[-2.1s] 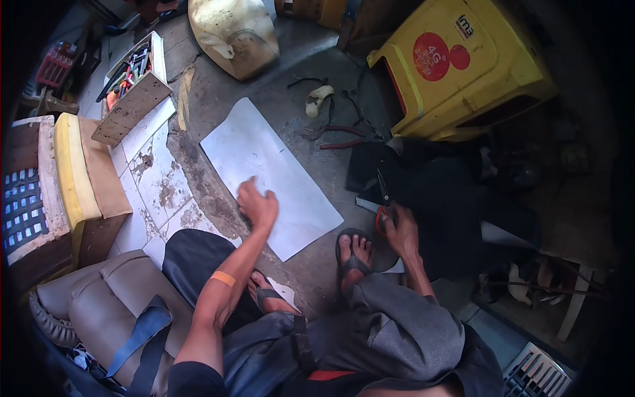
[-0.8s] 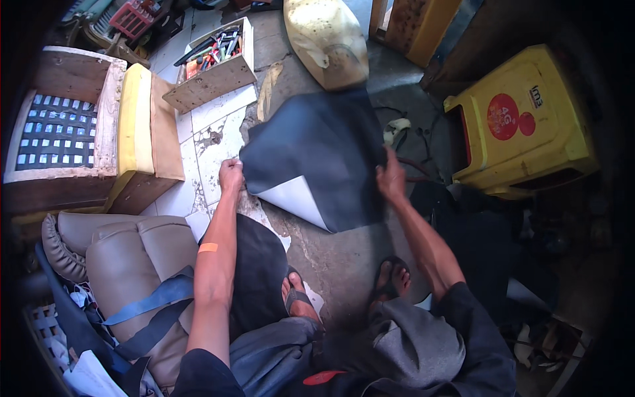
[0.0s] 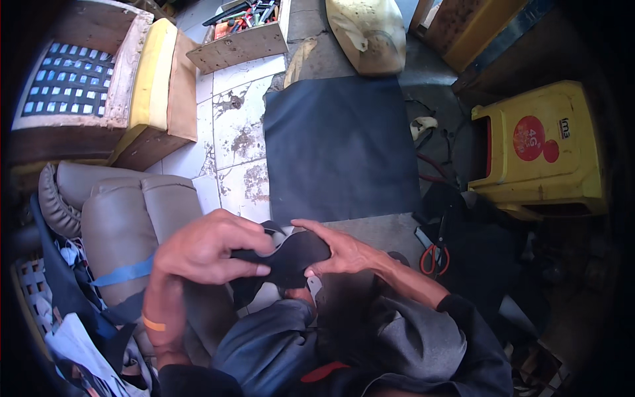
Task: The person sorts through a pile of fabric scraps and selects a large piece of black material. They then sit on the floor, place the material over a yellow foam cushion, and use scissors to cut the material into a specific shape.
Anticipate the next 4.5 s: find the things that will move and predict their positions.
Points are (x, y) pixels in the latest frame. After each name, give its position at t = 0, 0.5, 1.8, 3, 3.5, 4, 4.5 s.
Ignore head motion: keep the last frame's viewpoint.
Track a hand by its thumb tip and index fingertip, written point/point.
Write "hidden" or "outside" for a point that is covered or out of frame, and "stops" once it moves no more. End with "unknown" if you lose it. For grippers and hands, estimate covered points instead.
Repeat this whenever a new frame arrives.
black vinyl piece with curved cutout: (283, 260) (381, 295) (349, 223) (347, 217) (350, 217) (346, 214) (349, 210)
left hand: (259, 272)/(271, 254) (279, 293)/(282, 274) (277, 250)/(272, 257) (272, 245)/(269, 252) (274, 256)/(269, 257) (275, 257)/(268, 261) (332, 217)/(320, 197)
right hand: (318, 276)/(302, 224) (431, 302)/(425, 274) (414, 218)/(420, 207) (419, 214)/(426, 202) (417, 215)/(425, 203) (418, 215)/(425, 203) (356, 209)/(354, 186)

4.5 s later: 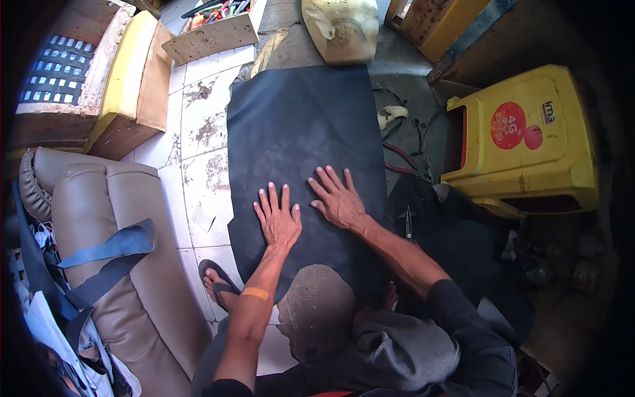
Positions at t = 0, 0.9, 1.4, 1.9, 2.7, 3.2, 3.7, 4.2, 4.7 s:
orange-handled scissors: (409, 230) (407, 237) (406, 241) (409, 239) (413, 223) (408, 224) (399, 225) (392, 230) (387, 231)
left hand: (293, 210)/(280, 189) (313, 211)/(303, 191) (381, 230)/(380, 208) (389, 227)/(378, 212) (376, 227)/(375, 208) (371, 227)/(370, 214) (368, 228)/(367, 213) (365, 226)/(362, 207) (368, 224)/(363, 205)
right hand: (317, 201)/(315, 178) (389, 214)/(392, 201) (404, 264)/(415, 252) (413, 253)/(418, 243) (412, 235)/(426, 234) (405, 234)/(418, 235) (396, 236)/(409, 236) (387, 237)/(393, 243) (383, 239)/(390, 246)

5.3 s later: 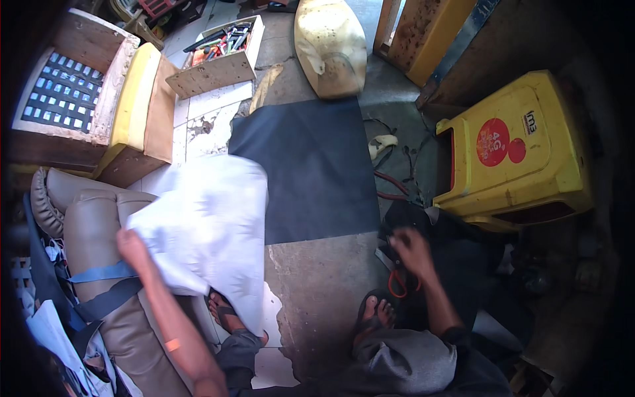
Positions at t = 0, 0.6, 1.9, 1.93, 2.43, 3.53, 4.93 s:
rectangular black vinyl sheet with white backing: (308, 171) (308, 171) (283, 222) (269, 204) (280, 163) (302, 178) (300, 164)
yellow foam seat cushion: (330, 46) (325, 43) (287, 364) (287, 364) (287, 364) (309, 263) (329, 272)
left hand: (133, 231)/(132, 228) (319, 246)/(322, 227) (167, 189)/(182, 170) (137, 165)/(155, 150) (220, 252)/(230, 234) (256, 214)/(276, 218) (255, 213)/(245, 204)
right hand: (393, 239)/(399, 230) (358, 79)/(357, 89) (334, 139)/(330, 124) (325, 100)/(323, 88) (358, 235)/(336, 220) (354, 200)/(355, 196) (361, 182)/(367, 186)

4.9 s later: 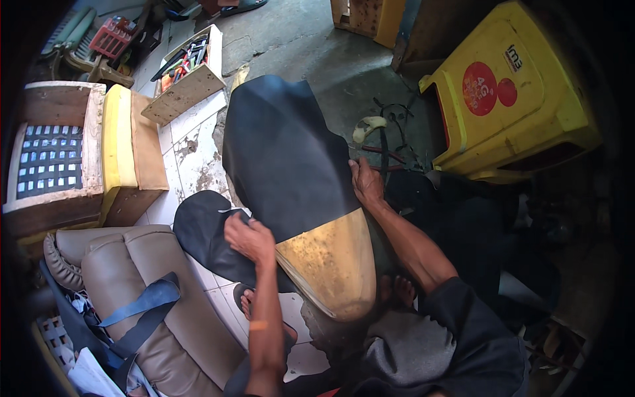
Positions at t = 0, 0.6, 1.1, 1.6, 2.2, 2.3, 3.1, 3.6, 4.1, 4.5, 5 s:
orange-handled scissors: hidden (410, 237) (400, 247) (381, 240) (371, 233) (368, 229) (367, 208) (361, 194) (359, 179) (354, 169) (344, 160)
left hand: (253, 219)/(241, 213) (326, 218)/(301, 196) (344, 224)/(338, 207) stops
right hand: (351, 161)/(359, 164) (416, 255)/(416, 242) (398, 260)/(404, 244) (380, 255)/(383, 241) (370, 248)/(375, 240) (368, 245)/(372, 238) (365, 220)/(370, 220) (361, 204)/(368, 209) (364, 188)/(371, 192) (361, 179)/(367, 179) (354, 168)/(358, 164)

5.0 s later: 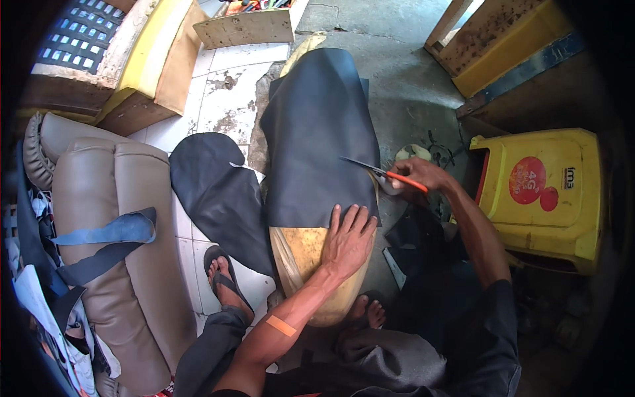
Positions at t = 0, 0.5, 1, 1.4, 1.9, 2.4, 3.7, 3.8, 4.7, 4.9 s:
orange-handled scissors: (385, 174) (378, 165) (379, 169) (414, 189) (420, 201) stops
rectangular black vinyl sheet with white backing: (320, 144) (320, 144) (320, 144) (320, 144) (318, 148) (409, 96) (343, 209) (353, 198) (276, 222) (295, 242)
yellow foam seat cushion: (306, 246) (306, 246) (306, 246) (306, 246) (309, 241) (343, 54) (330, 49) stops
left hand: (371, 237)/(374, 218) (372, 238)/(375, 219) (370, 237)/(372, 214) (351, 222)/(350, 215) (325, 319)/(335, 306) (351, 175)/(326, 144) (324, 284)/(300, 190) (285, 246)/(283, 208) (233, 308)/(237, 299) (268, 315)/(269, 310)
right hand: (390, 186)/(392, 183) (382, 176)/(388, 174) (388, 183)/(395, 171) (406, 204)/(415, 191) (360, 153)/(370, 148) (396, 94)/(393, 97) unknown

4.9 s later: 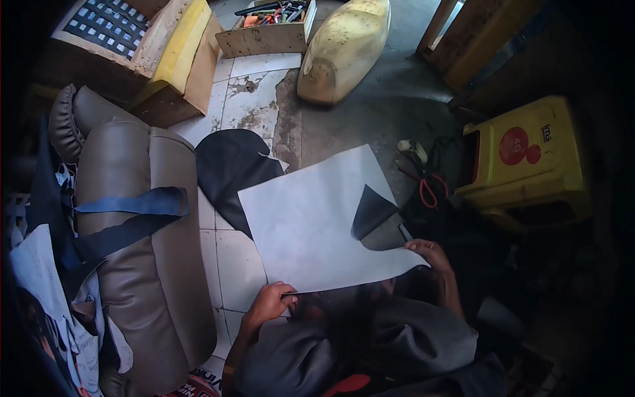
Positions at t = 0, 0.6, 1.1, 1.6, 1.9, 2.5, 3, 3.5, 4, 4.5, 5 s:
orange-handled scissors: (423, 182) (423, 182) (423, 182) (423, 182) (423, 182) (423, 182) (425, 178) (432, 191) (376, 271) (369, 266) (367, 258)
rectangular black vinyl sheet with white backing: (317, 223) (320, 211) stops
left hand: (293, 297)/(294, 292) (256, 204)/(252, 202) (253, 204)/(249, 203) (248, 206)/(244, 204) (244, 207)/(240, 204) (347, 220)/(341, 202) (345, 223)/(341, 206) (351, 232)/(345, 214) (353, 233)/(347, 215) (351, 240)/(353, 233) (351, 240)/(354, 235)
right hand: (413, 246)/(407, 244) (371, 170)/(379, 174) (373, 170)/(382, 170) (375, 167)/(384, 172) (375, 166)/(383, 171) (373, 176)/(384, 172) (420, 201)/(423, 193) (431, 209)/(440, 202) (369, 275)/(386, 279) (368, 267)/(368, 282) (360, 263)/(369, 271)

